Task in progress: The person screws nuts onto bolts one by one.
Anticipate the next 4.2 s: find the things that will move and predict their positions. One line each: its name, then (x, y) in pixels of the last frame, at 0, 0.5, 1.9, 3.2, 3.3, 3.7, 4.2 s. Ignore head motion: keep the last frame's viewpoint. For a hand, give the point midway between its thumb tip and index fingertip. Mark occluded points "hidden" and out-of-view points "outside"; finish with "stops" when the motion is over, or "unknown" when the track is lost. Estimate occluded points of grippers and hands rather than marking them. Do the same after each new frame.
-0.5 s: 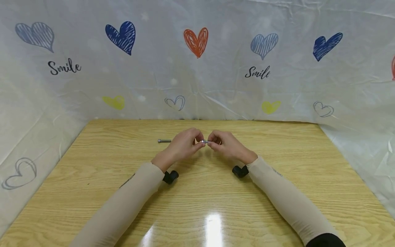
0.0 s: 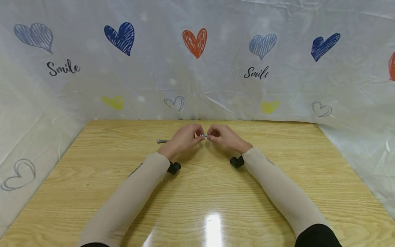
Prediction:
left hand: (192, 138) (190, 135) (188, 136) (186, 137) (185, 138) (181, 139) (174, 139)
right hand: (197, 137) (195, 134) (194, 136) (195, 135) (194, 136) (189, 138) (183, 139)

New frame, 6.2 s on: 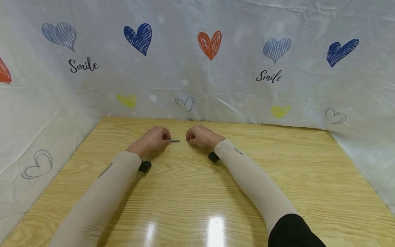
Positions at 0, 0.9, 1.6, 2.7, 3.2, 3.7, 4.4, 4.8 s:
long steel bolt: (173, 141) (182, 141) (197, 147) (210, 150) (210, 150) (211, 152) (211, 151) (209, 149)
small steel nut: (188, 140) (197, 140) (210, 146) (217, 151) stops
left hand: (160, 141) (169, 141) (182, 146) (194, 150) (194, 150) (196, 152) (195, 151) (194, 149)
right hand: (177, 141) (185, 139) (198, 145) (205, 151) stops

